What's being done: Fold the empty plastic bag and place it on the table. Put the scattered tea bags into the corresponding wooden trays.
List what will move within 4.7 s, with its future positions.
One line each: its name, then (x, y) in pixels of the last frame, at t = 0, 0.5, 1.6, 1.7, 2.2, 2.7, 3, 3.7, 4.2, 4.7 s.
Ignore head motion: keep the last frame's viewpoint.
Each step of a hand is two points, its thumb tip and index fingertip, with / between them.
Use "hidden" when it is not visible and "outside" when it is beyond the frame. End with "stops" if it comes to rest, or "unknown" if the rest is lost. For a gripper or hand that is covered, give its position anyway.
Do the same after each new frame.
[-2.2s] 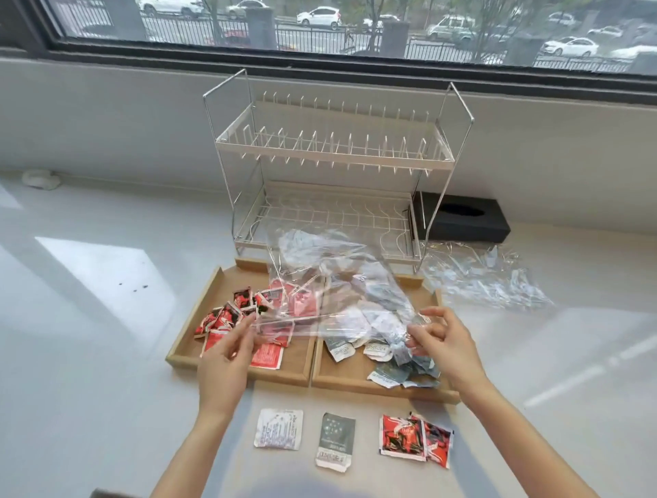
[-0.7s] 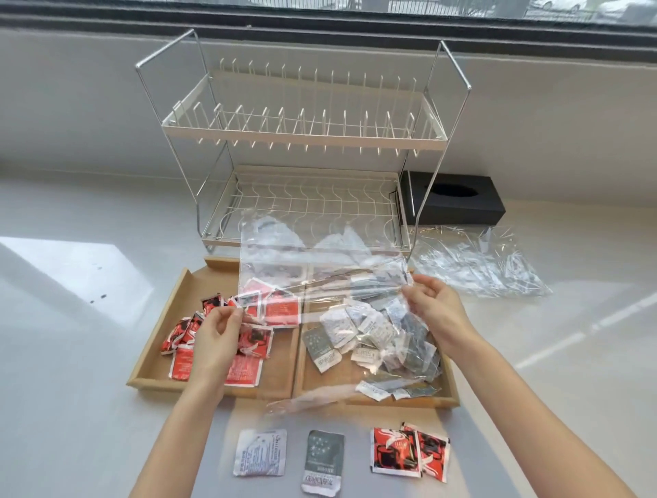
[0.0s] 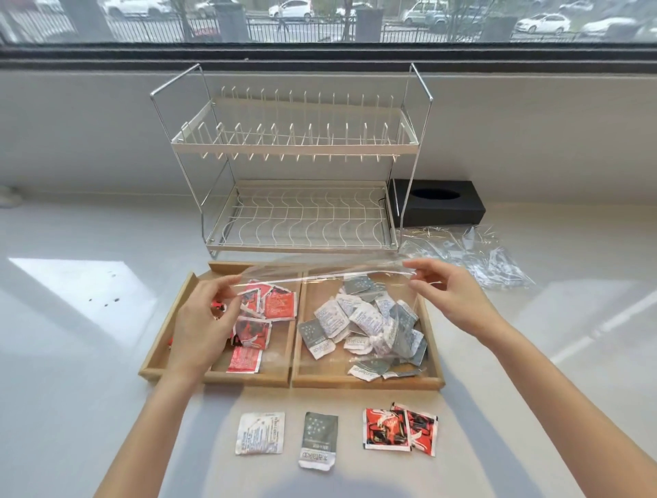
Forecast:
clear plastic bag: (328, 308) (392, 283) (478, 262) (480, 262) (462, 258) (459, 255) (456, 259) (458, 256) stops
left hand: (239, 296)/(246, 277) (288, 263)/(297, 252) (420, 220)/(434, 204) (430, 218)/(433, 202) (436, 233)/(422, 198) (453, 240)/(429, 224) (446, 247)/(428, 227) (451, 246)/(435, 225) (445, 274)/(425, 246) (407, 369)/(393, 342)
right hand: (408, 281)/(398, 262) (487, 235)/(484, 244) (540, 237)/(532, 234) (545, 227)/(541, 223) (508, 216)/(511, 215) (474, 244)/(473, 226) (472, 243)/(470, 227) (468, 248)/(472, 225) (464, 282)/(465, 252) (438, 368)/(429, 342)

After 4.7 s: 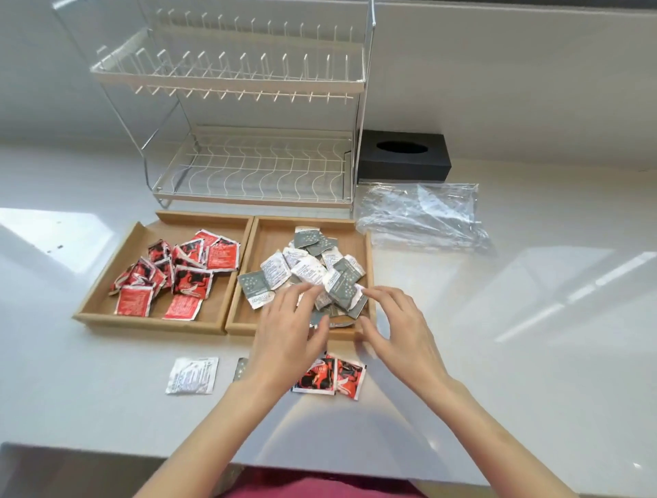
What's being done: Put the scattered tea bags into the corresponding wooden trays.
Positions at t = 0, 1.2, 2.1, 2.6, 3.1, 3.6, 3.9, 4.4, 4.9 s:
red tea bag: (317, 375) (270, 361) (180, 297) stops
red tea bag: (349, 378) (306, 357) (216, 292) stops
white tea bag: (192, 375) (192, 375) (192, 375) (196, 376) (205, 379) (218, 324) (262, 291) (283, 286) hidden
grey-green tea bag: (242, 370) (242, 370) (242, 370) (243, 383) (245, 392) (270, 333) (313, 290) (315, 301) (305, 294)
left hand: (326, 319)/(322, 294) (267, 351)/(257, 347) (171, 301)/(163, 279) (197, 374)/(197, 338) (200, 377)/(191, 369) (224, 322)/(227, 316) (259, 289)/(263, 280) (308, 321)/(310, 280) (287, 307)/(299, 274)
right hand: (362, 320)/(359, 295) (306, 355)/(297, 357) (222, 299)/(217, 286) (246, 376)/(248, 344) (257, 384)/(258, 372) (276, 332)/(273, 319) (316, 289)/(312, 277) (316, 323)/(331, 276) (302, 307)/(312, 267)

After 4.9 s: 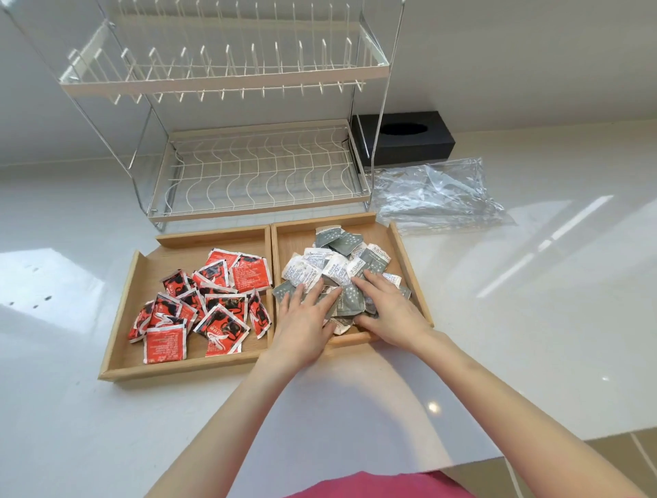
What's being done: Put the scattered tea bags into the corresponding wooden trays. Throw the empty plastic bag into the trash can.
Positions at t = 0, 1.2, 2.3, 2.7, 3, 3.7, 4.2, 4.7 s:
clear plastic bag: (435, 194) (437, 193) (438, 216) (463, 215) (447, 262) (321, 485) outside outside
grey-green tea bag: (349, 298) (374, 270) (374, 270) (374, 270) (374, 270) hidden hidden hidden
left hand: (337, 316)/(339, 278) (455, 220)/(425, 222) (451, 211)/(444, 214) (476, 229)/(464, 221) (456, 278)/(440, 263) outside outside outside
right hand: (352, 312)/(350, 269) (473, 191)/(463, 161) (472, 193)/(485, 186) (517, 214)/(526, 207) (513, 247)/(509, 248) (397, 481)/(396, 488) outside outside

